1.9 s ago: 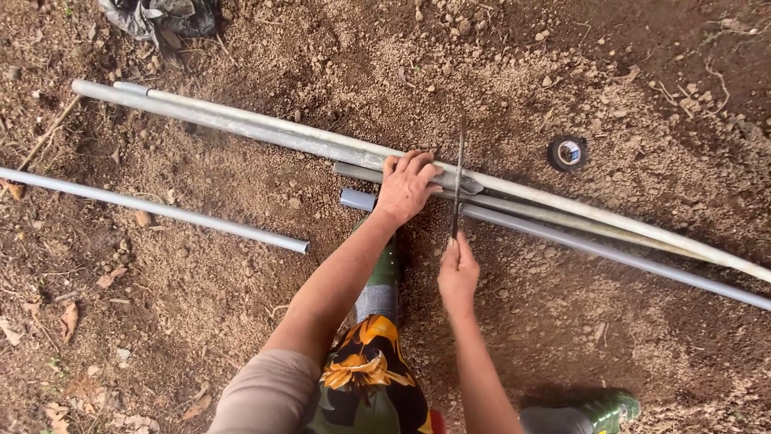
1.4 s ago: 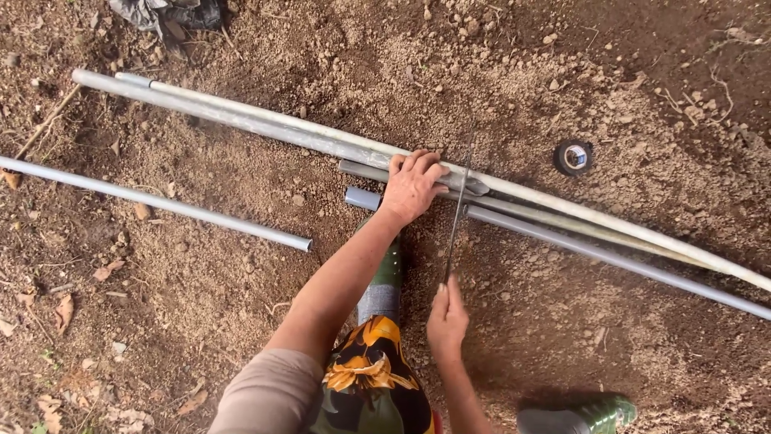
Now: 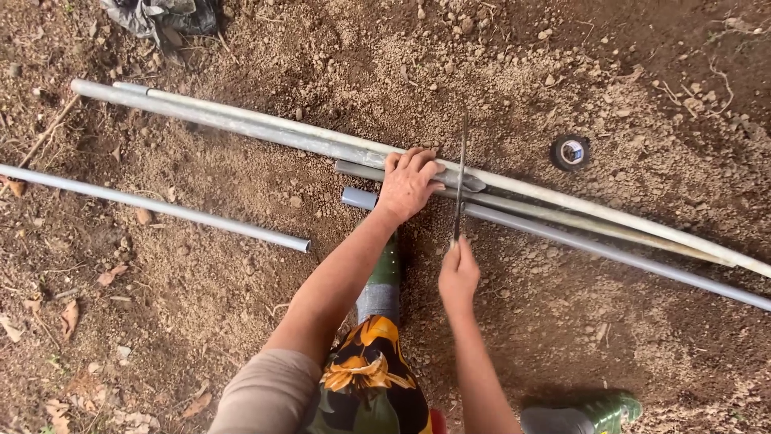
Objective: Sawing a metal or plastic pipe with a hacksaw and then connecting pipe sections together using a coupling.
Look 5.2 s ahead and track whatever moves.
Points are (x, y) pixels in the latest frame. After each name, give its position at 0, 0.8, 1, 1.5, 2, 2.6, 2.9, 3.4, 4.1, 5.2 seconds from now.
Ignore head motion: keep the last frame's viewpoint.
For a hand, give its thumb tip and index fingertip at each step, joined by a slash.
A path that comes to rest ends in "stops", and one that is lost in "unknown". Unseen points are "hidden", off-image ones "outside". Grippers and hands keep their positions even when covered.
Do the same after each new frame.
hacksaw: (460, 183) (457, 206) (456, 214) (455, 224) (454, 227) (455, 217) (462, 180) (460, 189) (461, 186) (462, 177)
right hand: (449, 247)/(453, 236) (444, 282)/(449, 269) (440, 287)/(447, 275) (441, 300)/(448, 287) (444, 302)/(450, 286) (440, 294)/(444, 282) (453, 246)/(455, 230) (450, 254)/(452, 240) (447, 255)/(453, 243) (451, 243)/(452, 230)

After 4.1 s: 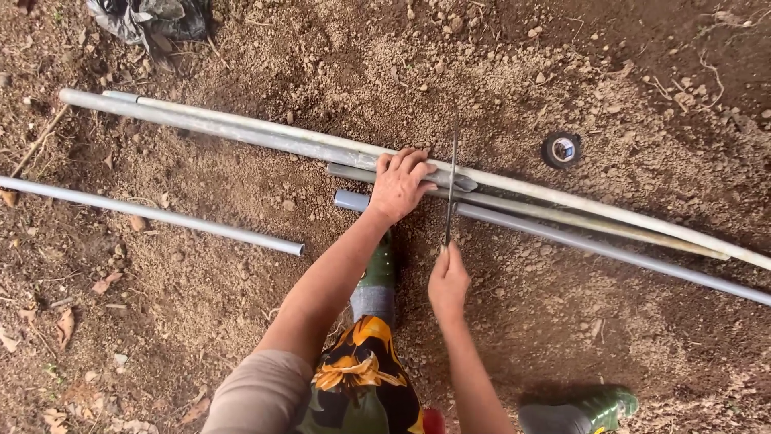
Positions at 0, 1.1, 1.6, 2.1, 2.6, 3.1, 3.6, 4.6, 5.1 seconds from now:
hacksaw: (452, 186) (453, 176) (453, 182) (450, 208) (447, 225) (448, 225) (449, 209) (453, 177) (451, 196)
right hand: (439, 255)/(445, 242) (443, 243)/(444, 229) (443, 249)/(444, 236) (441, 281)/(439, 267) (438, 302)/(441, 288) (437, 293)/(442, 283) (438, 280)/(443, 267) (444, 242)/(446, 229) (440, 262)/(442, 252)

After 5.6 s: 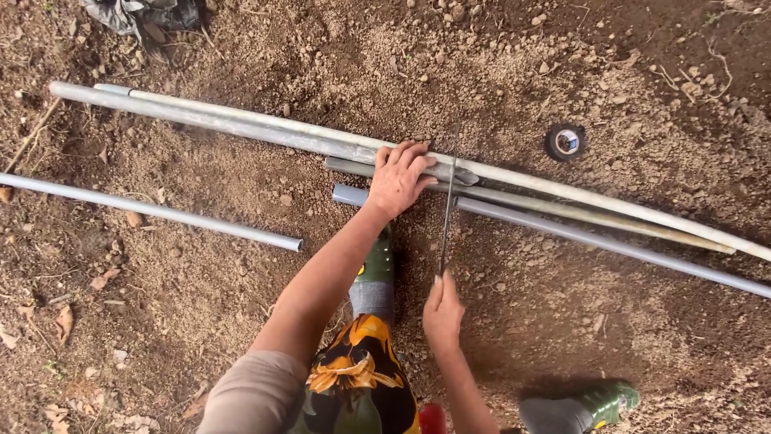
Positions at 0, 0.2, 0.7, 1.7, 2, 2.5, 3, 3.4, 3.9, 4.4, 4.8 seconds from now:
hacksaw: (448, 210) (453, 168) (449, 195) (450, 206) (452, 181) (449, 199) (446, 217) (450, 198) (453, 178) (446, 199) (453, 192)
right hand: (435, 283)/(439, 270) (446, 236)/(450, 224) (436, 265)/(442, 252) (437, 279)/(441, 267) (442, 248)/(447, 239) (438, 270)/(441, 257) (433, 290)/(440, 278) (437, 272)/(440, 257) (442, 250)/(442, 238) (422, 269)/(431, 255) (446, 263)/(448, 249)

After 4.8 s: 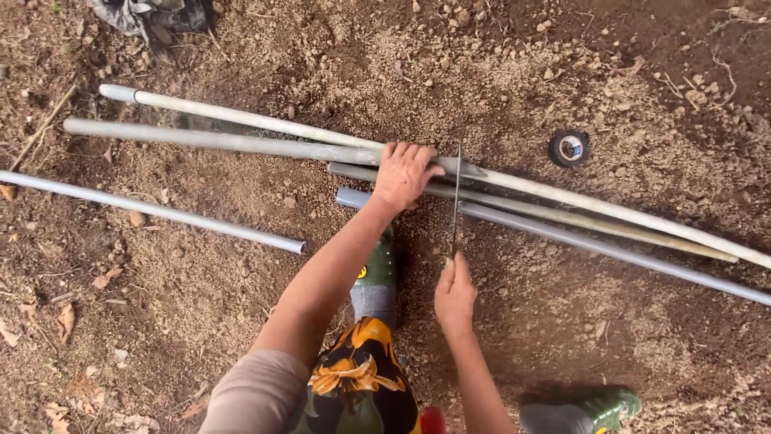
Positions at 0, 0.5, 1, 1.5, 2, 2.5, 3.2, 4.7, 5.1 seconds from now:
hacksaw: (457, 195) (456, 200) (455, 216) (457, 216) (457, 218) (454, 221) (457, 209) (460, 178) (455, 209)
right hand: (448, 266)/(451, 252) (447, 275)/(452, 263) (443, 286)/(449, 273) (446, 283)/(450, 271) (446, 285)/(451, 272) (447, 290)/(451, 276) (448, 288)/(453, 274) (450, 247)/(450, 235) (439, 283)/(444, 268)

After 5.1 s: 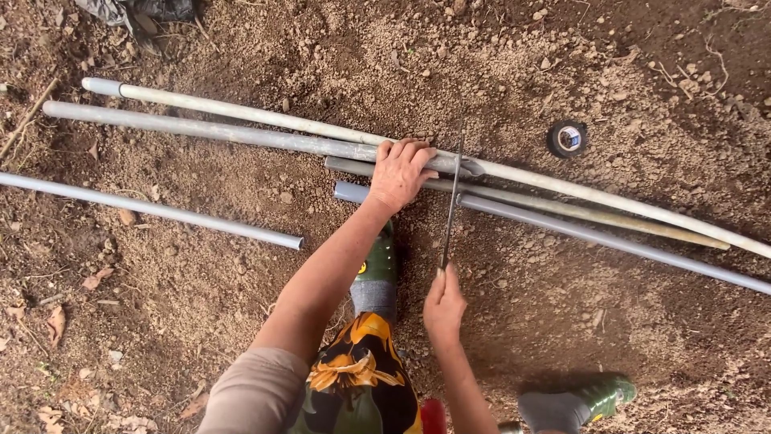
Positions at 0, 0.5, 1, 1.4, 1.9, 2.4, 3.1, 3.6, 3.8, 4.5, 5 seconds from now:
hacksaw: (453, 203) (450, 211) (452, 196) (457, 165) (457, 173) (454, 181) (456, 174) (455, 171) (453, 194) (450, 210) (446, 212)
right hand: (438, 277)/(443, 262) (437, 283)/(438, 271) (437, 272)/(440, 260) (446, 237)/(448, 224) (448, 240)/(448, 228) (441, 249)/(445, 237) (443, 240)/(447, 229) (447, 238)/(448, 226) (437, 270)/(441, 258) (437, 278)/(439, 265) (432, 281)/(439, 267)

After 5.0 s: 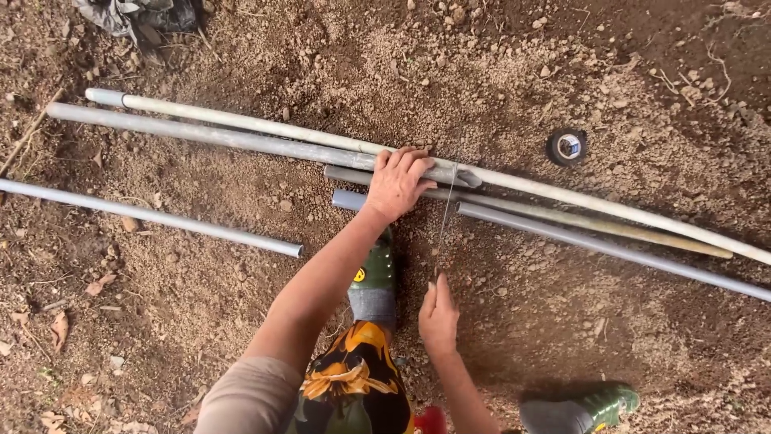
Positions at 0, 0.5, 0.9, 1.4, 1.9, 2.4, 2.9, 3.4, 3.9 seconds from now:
hacksaw: (446, 219) (452, 207) (455, 186) (451, 214) (460, 229) (534, 276) (616, 350) (598, 387) (539, 421)
grey pipe with slanted end: (265, 143) (265, 144) (265, 143) (254, 136) (258, 142) (279, 197) (197, 306) (47, 396) (198, 350)
left hand: (435, 186)/(429, 162) (434, 186)/(429, 161) (435, 186)/(429, 162) (432, 183)/(427, 166) (434, 193)/(421, 174) (425, 216)/(427, 181) (349, 284)/(338, 234) (140, 382)/(106, 292) (352, 378)/(351, 352)
right hand: (431, 289)/(438, 275) (438, 278)/(444, 265) (445, 254)/(449, 240) (441, 280)/(445, 270) (451, 302)/(447, 290) (504, 364)/(501, 343) outside/(545, 407) (546, 427)/(525, 410) outside

